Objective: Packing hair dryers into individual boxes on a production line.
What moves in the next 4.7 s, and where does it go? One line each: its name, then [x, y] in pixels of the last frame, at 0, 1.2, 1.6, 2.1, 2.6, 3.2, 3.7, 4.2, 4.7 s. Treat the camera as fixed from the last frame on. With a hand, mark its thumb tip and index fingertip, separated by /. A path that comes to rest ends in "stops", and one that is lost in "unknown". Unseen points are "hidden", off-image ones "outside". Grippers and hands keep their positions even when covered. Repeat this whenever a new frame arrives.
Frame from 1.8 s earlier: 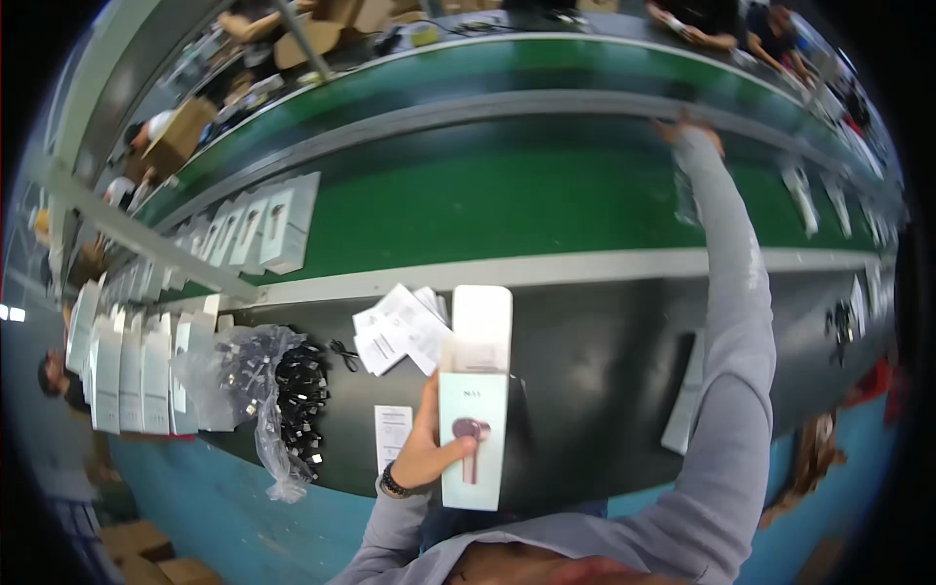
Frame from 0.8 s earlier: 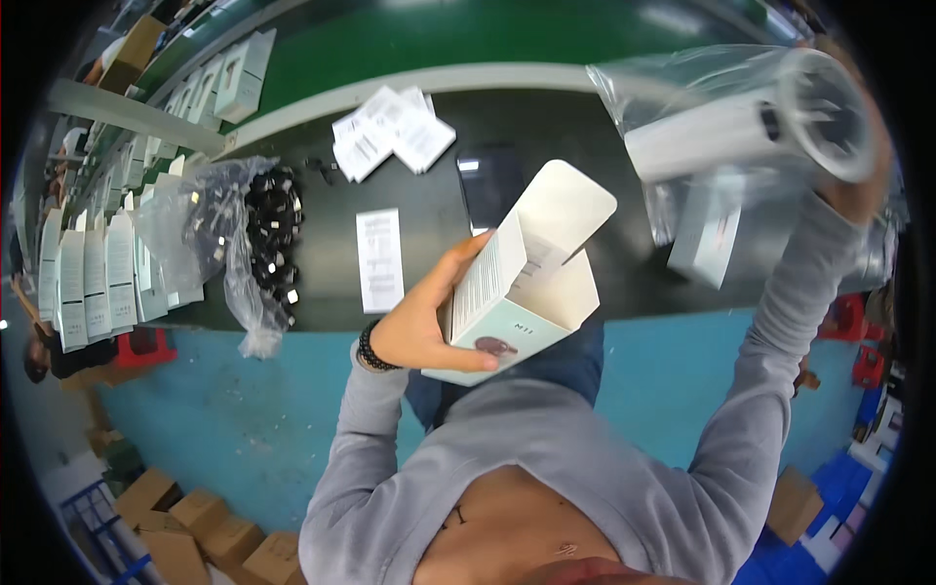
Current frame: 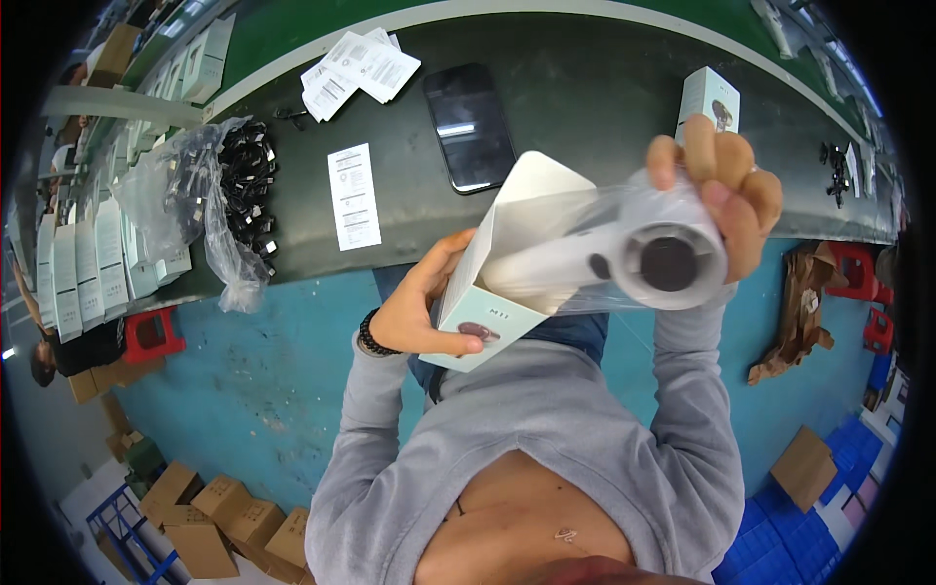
mint hair dryer box: [500, 285] [517, 260] [509, 279] [517, 289] [516, 290] [518, 289] [516, 302] [326, 354] [475, 344]
white hair dryer in plastic bag: [622, 252] [548, 228] [530, 260] [529, 285] [540, 292] [529, 279] [687, 286] [719, 307] [695, 298]
left hand: [480, 350]/[480, 231] [527, 321]/[490, 224] [528, 323]/[493, 240] [533, 328]/[499, 248] [531, 333]/[500, 249] [538, 338]/[503, 255] [529, 339]/[488, 268] [380, 350]/[372, 295] [482, 366]/[439, 307]
right hand: [699, 193]/[734, 226] [562, 245]/[565, 218] [533, 289]/[518, 277] [527, 265]/[521, 250] [555, 284]/[548, 270] [554, 294]/[541, 280] [780, 285]/[776, 254] [763, 243]/[751, 209] [778, 229]/[762, 195]

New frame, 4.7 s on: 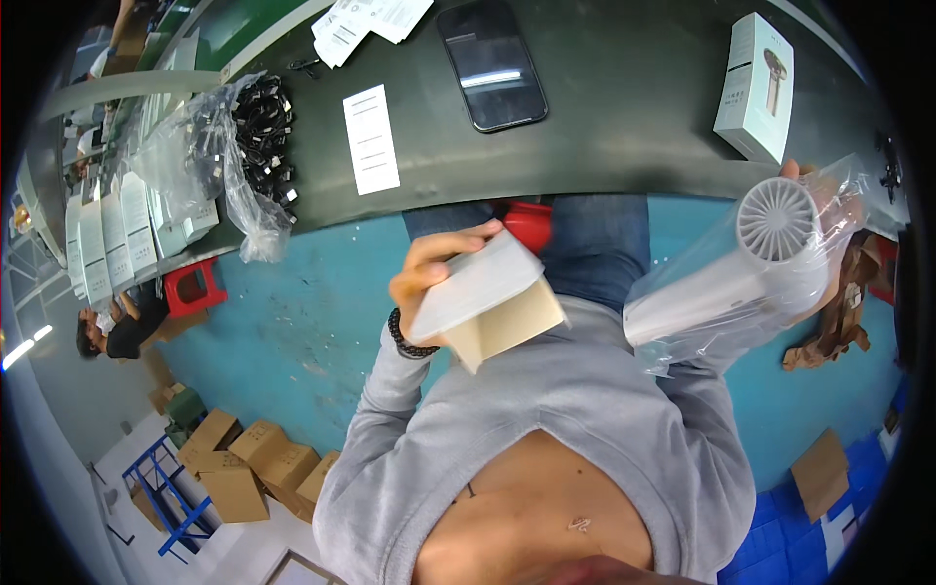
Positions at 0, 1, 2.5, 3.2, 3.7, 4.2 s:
mint hair dryer box: [487, 297] [518, 253] [530, 252] [532, 241] [540, 215] [527, 261]
white hair dryer in plastic bag: [739, 271] [578, 260] [549, 263] [541, 227] [557, 225] hidden
left hand: [495, 321]/[447, 256] [551, 292]/[497, 218] [546, 299]/[520, 205] [545, 293]/[522, 220] [546, 274]/[525, 196] [527, 269]/[511, 205]
right hand: [835, 206]/[819, 163] [651, 261]/[685, 250] [546, 248]/[534, 232] [554, 217]/[542, 195] [571, 211]/[562, 191] [554, 239]/[553, 194]

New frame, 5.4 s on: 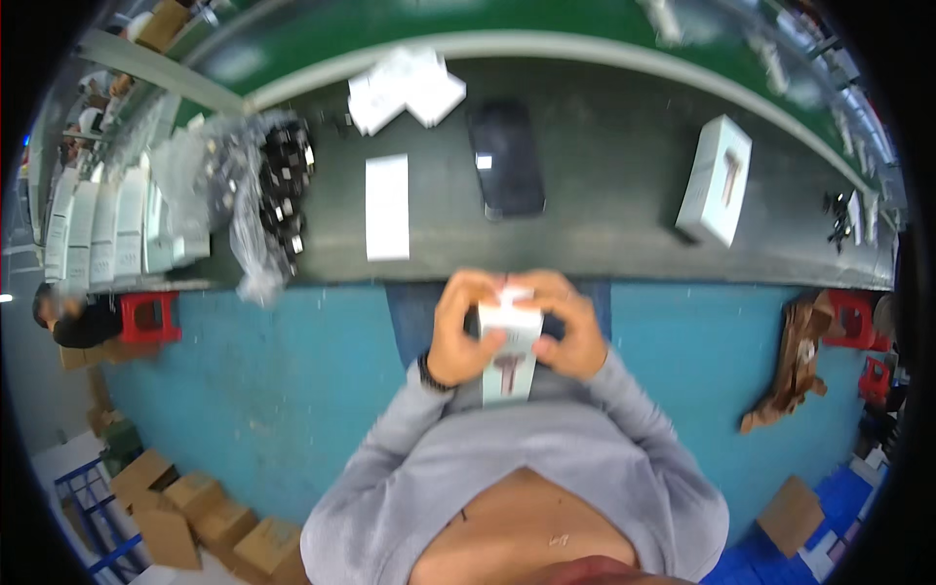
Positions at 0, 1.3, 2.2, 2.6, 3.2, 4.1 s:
mint hair dryer box: [509, 344] [523, 349] [518, 354] [518, 355] [524, 353] [543, 352]
left hand: [510, 327]/[496, 305] [518, 330]/[516, 316] [511, 338]/[511, 328] [513, 347]/[512, 337] [521, 330]/[531, 305] [541, 344]/[529, 329]
right hand: [523, 339]/[521, 303] [548, 325]/[539, 311] [546, 337]/[543, 322] [544, 349]/[545, 332] [548, 325]/[554, 315] [546, 343]/[547, 317]

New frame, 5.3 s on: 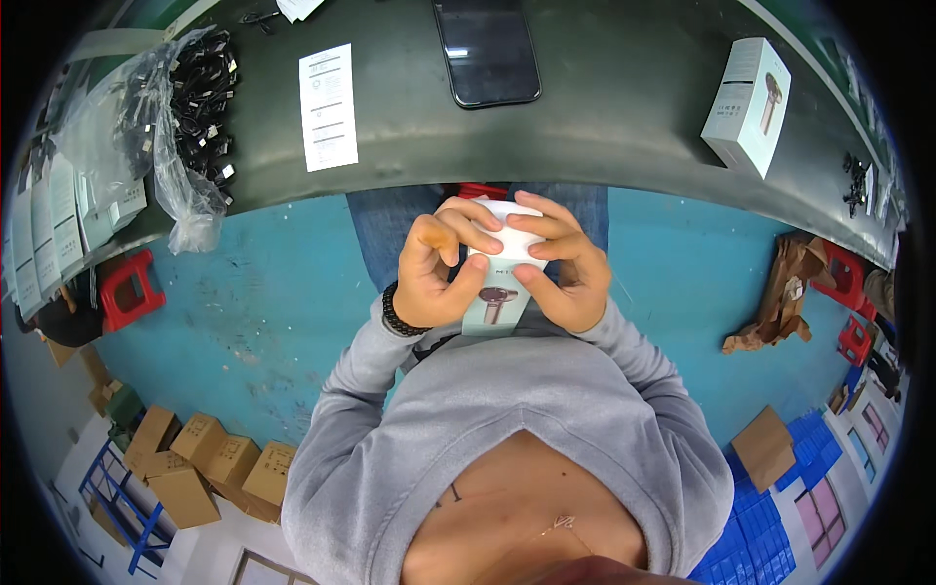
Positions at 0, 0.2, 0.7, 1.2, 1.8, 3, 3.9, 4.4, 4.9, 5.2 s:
mint hair dryer box: [502, 273] [499, 274] [498, 259] [669, 232] [770, 122] hidden hidden [806, 145] stops
mint hair dryer box: hidden hidden hidden hidden hidden [96, 166] [272, 231] [327, 196] [411, 250] [402, 264]
white hair dryer in plastic bag: hidden hidden hidden outside outside outside outside outside outside [673, 227]
left hand: [482, 255]/[451, 255] [481, 260]/[452, 268] [480, 264]/[448, 271] [708, 177]/[697, 139] [736, 118]/[731, 52] [100, 167]/[72, 146] [290, 353]/[229, 218] [338, 316]/[307, 196] [422, 323]/[373, 215] [415, 323]/[365, 225]
right hand: [518, 269]/[536, 253] [516, 273]/[532, 262] [509, 279]/[500, 249] [670, 262]/[736, 198] [793, 119]/[787, 103] unknown

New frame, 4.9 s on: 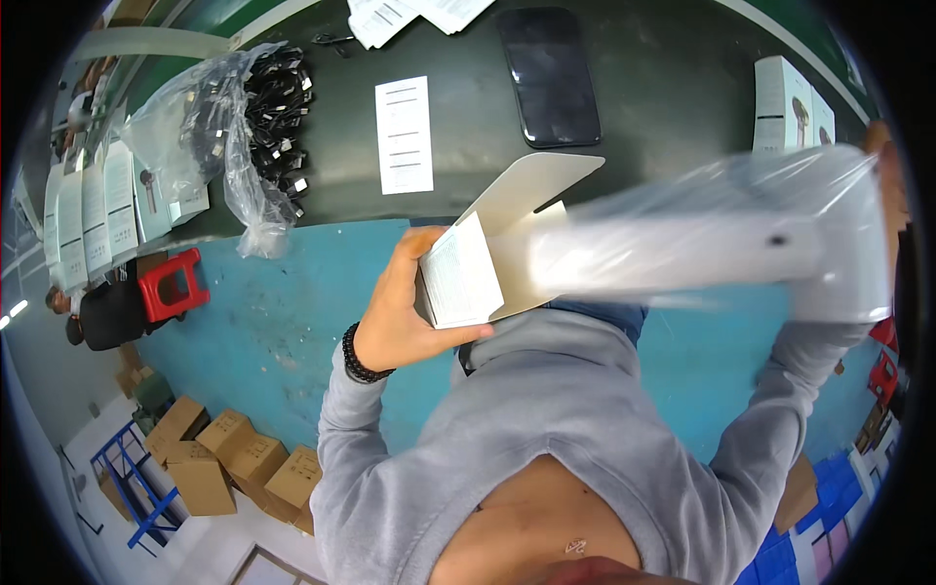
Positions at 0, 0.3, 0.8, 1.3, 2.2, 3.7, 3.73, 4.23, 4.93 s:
mint hair dryer box: [483, 263] [470, 275] [449, 267] [503, 252] [512, 218] [529, 234] [535, 237] [568, 267] [580, 287]
white hair dryer in plastic bag: [666, 33] [707, 244] [676, 252] [645, 247] [681, 165] [555, 222] [546, 219] [576, 237] hidden
left hand: [489, 330]/[451, 230] [483, 329]/[446, 238] [454, 322]/[425, 223] [502, 318]/[478, 216] [523, 309]/[493, 193] [549, 290]/[489, 189] [551, 294]/[487, 190] [569, 321]/[547, 222] [579, 298]/[595, 246]

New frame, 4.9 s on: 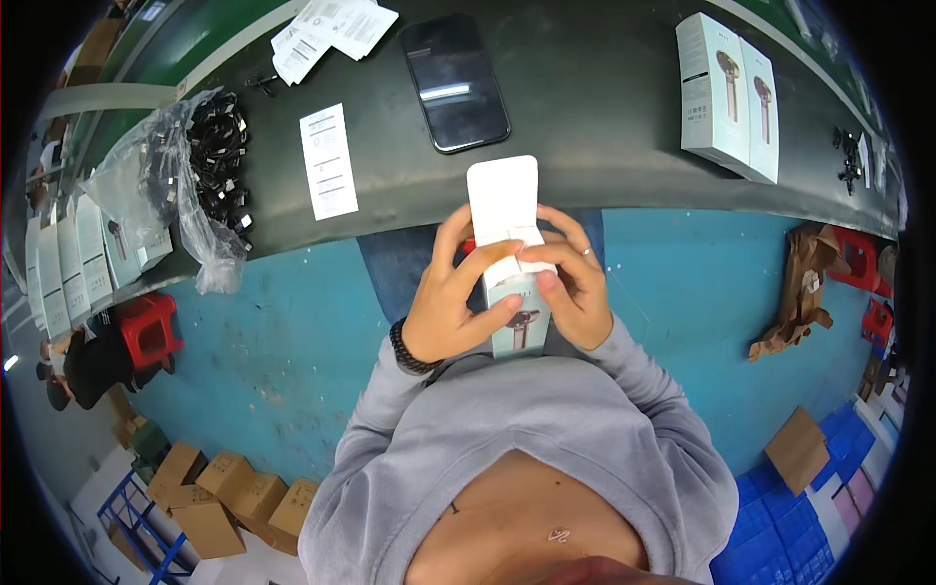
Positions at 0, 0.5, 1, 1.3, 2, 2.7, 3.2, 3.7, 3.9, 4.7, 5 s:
mint hair dryer box: [515, 285] [524, 294] [523, 303] [522, 299] [524, 299] [542, 284] [815, 151] [798, 128] stops
white hair dryer in plastic bag: hidden hidden hidden hidden hidden hidden outside outside outside [257, 204] [340, 126]
left hand: [513, 296]/[518, 242] [523, 287]/[522, 255] [511, 274]/[504, 251] [509, 277]/[509, 265] [505, 283]/[509, 273] [529, 276]/[528, 267] outside outside outside [309, 106]/[208, 61] [162, 191]/[112, 182]
right hand: [538, 272]/[523, 254] [577, 242]/[536, 216] [549, 272]/[532, 244] [549, 270]/[540, 261] [551, 275]/[543, 262] [532, 320]/[573, 234] [815, 129]/[816, 116] [835, 202]/[828, 184] [843, 178]/[837, 157] [259, 55]/[318, 42] outside/[404, 9]

